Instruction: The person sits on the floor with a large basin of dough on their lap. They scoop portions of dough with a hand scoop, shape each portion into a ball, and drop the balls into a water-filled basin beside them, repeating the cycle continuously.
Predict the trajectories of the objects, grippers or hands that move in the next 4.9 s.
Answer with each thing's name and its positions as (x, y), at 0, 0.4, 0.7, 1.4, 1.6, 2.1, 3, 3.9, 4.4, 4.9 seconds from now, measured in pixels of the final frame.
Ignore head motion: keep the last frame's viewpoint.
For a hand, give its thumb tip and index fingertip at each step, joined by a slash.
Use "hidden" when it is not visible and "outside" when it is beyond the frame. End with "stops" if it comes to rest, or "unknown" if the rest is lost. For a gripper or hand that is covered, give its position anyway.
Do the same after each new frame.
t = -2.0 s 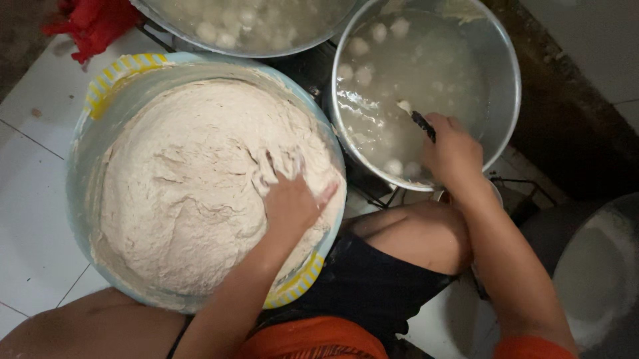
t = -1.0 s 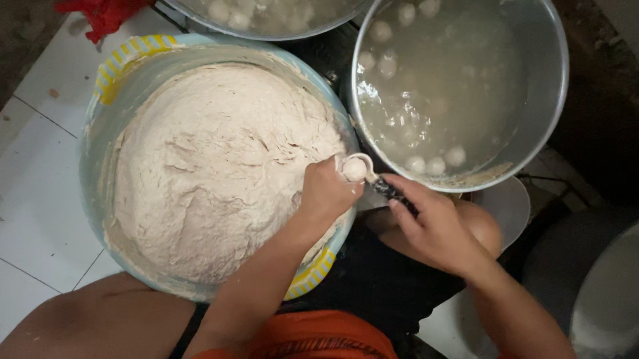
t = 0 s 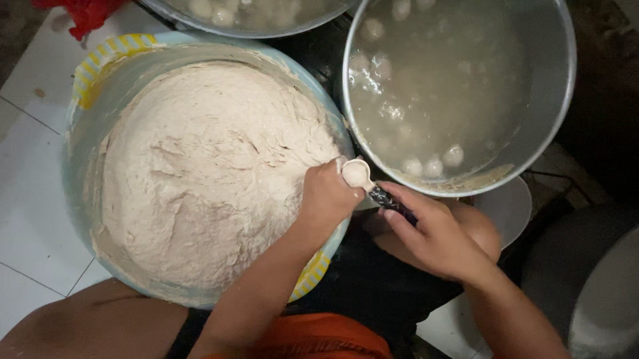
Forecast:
small white scoop with black handle: (376, 192) (433, 158) (422, 168) (403, 162) (437, 112) (462, 115) (441, 146) (427, 165) (383, 191) (401, 161)
left hand: (364, 180)/(351, 172) (362, 178)/(332, 165) (360, 168)/(344, 173) (335, 170)/(284, 146) (332, 174)/(288, 153) (353, 165)/(341, 162) (360, 168)/(334, 157) (360, 178)/(328, 163) (365, 182)/(347, 172) (348, 201)/(307, 171)
right hand: (389, 214)/(379, 183) (440, 188)/(441, 151) (428, 195)/(427, 164) (414, 183)/(404, 156) (443, 140)/(443, 105) (461, 147)/(464, 127) (450, 170)/(453, 137) (432, 189)/(432, 154) (397, 215)/(392, 183) (409, 184)/(402, 157)

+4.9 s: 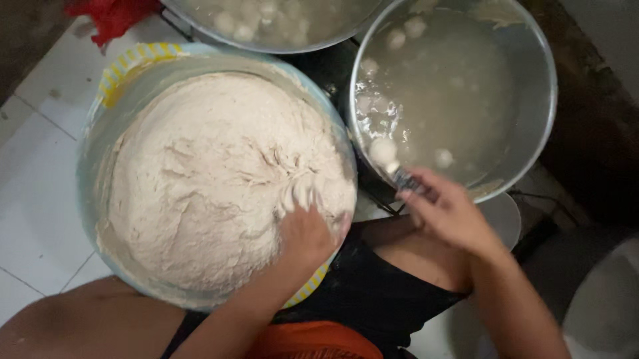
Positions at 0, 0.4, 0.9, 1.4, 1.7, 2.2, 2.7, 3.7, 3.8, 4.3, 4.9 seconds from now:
small white scoop with black handle: (399, 176) (440, 120) (444, 141) (371, 195) (402, 182) (395, 191) (416, 180) (390, 180) (402, 164) (435, 109) (369, 193)
left hand: (348, 212)/(310, 181) (350, 170)/(319, 148) (351, 168)/(337, 169) (359, 180)/(349, 172) (353, 176)/(323, 161) (362, 178)/(347, 180) (362, 180)/(332, 164) (346, 163)/(301, 136) (338, 155)/(295, 138) (352, 165)/(338, 163) (353, 181)/(345, 171)
right hand: (407, 198)/(400, 172) (450, 144)/(453, 119) (443, 167)/(449, 149) (383, 215)/(377, 186) (410, 202)/(405, 175) (409, 209)/(403, 184) (424, 204)/(421, 174) (400, 198)/(390, 173) (411, 183)/(401, 161) (440, 135)/(447, 111) (386, 212)/(376, 187)

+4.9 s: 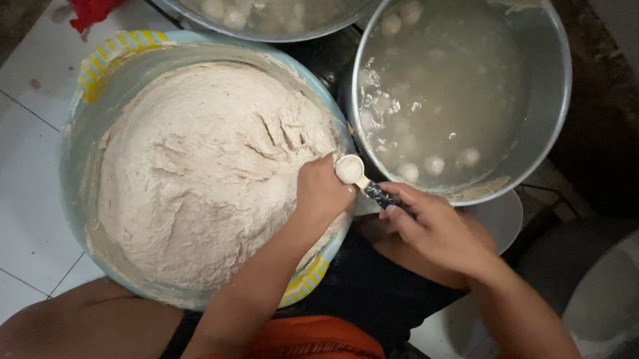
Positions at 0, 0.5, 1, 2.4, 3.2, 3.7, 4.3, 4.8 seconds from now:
small white scoop with black handle: (370, 188) (427, 136) (370, 191) (367, 185) (422, 106) (366, 183) (406, 153) (383, 167)
left hand: (352, 175)/(344, 164) (358, 163)/(341, 162) (357, 176)/(342, 166) (352, 162)/(344, 160) (344, 155)/(334, 154) (348, 169)/(339, 162) (353, 157)/(341, 159) (357, 168)/(337, 147)
right hand: (388, 209)/(378, 183) (435, 166)/(434, 141) (385, 213)/(374, 190) (383, 204)/(377, 175) (428, 141)/(432, 121) (385, 202)/(374, 181) (418, 179)/(411, 152) (404, 185)/(391, 159)

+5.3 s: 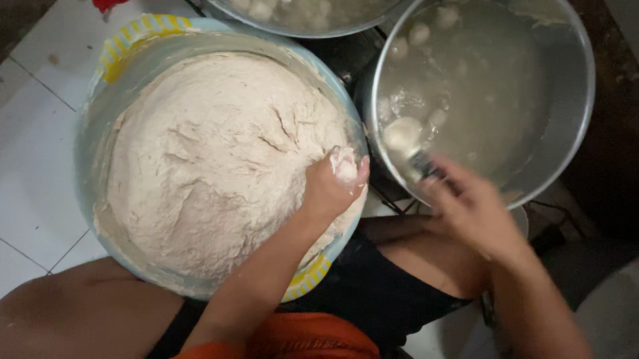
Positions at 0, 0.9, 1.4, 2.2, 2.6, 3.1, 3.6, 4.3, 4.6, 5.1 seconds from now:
small white scoop with black handle: (418, 160) (454, 96) (489, 107) (445, 113) (465, 117) (385, 189) (437, 157) (386, 195) (451, 150) (380, 200)
left hand: (367, 158)/(353, 159) (92, 107)/(124, 109) (209, 11)/(195, 20) (364, 179)/(320, 132) (352, 156)/(334, 147) (363, 180)/(353, 164) (366, 173)/(345, 159) (364, 188)/(349, 159) (368, 176)/(344, 163) (369, 182)/(356, 172)
right hand: (430, 188)/(426, 155) (457, 120)/(463, 89) (487, 134)/(499, 108) (441, 141)/(454, 112) (468, 145)/(481, 114) (397, 211)/(395, 181) (443, 180)/(444, 147) (400, 220)/(390, 190) (454, 177)/(461, 146) (389, 227)/(386, 193)

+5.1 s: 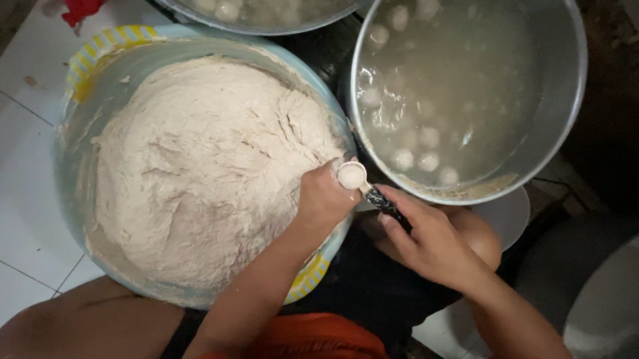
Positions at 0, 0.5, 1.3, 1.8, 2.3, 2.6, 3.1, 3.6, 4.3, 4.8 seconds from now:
small white scoop with black handle: (372, 194) (426, 121) (381, 182) (416, 146) (379, 185) (383, 183) (451, 149) (377, 193) (482, 100) (391, 192)
left hand: (362, 175)/(348, 166) (333, 172)/(289, 145) (360, 171)/(342, 166) (359, 171)/(325, 154) (362, 174)/(350, 162) (361, 175)/(336, 151) (356, 167)/(337, 163) (361, 185)/(332, 149) (354, 198)/(324, 162) (364, 180)/(349, 171)
right hand: (384, 221)/(378, 186) (436, 155)/(430, 125) (401, 208)/(392, 184) (426, 167)/(425, 137) (396, 213)/(390, 176) (401, 208)/(386, 179) (456, 180)/(455, 150) (388, 215)/(378, 186) (486, 126)/(491, 102) (403, 214)/(395, 190)

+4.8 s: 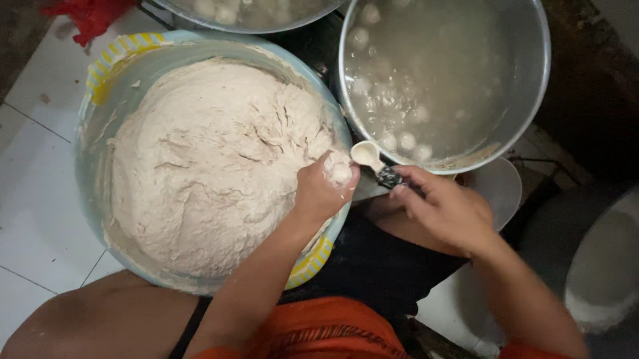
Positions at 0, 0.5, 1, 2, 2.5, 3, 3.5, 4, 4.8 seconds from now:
small white scoop with black handle: (384, 174) (394, 174) (401, 175) (440, 99) (385, 175) (415, 160) (390, 177) (425, 161) (378, 187)
left hand: (358, 165)/(344, 158) (354, 172)/(333, 154) (359, 166)/(345, 164) (344, 174)/(309, 154) (362, 167)/(348, 161) (358, 167)/(329, 153) (367, 168)/(353, 162) (362, 171)/(331, 157) (362, 180)/(349, 168)
right hand: (397, 193)/(388, 173) (411, 201)/(402, 174) (415, 197)/(409, 171) (458, 120)/(461, 104) (404, 198)/(401, 175) (427, 183)/(421, 153) (408, 205)/(407, 173) (432, 185)/(427, 150) (387, 207)/(377, 183)

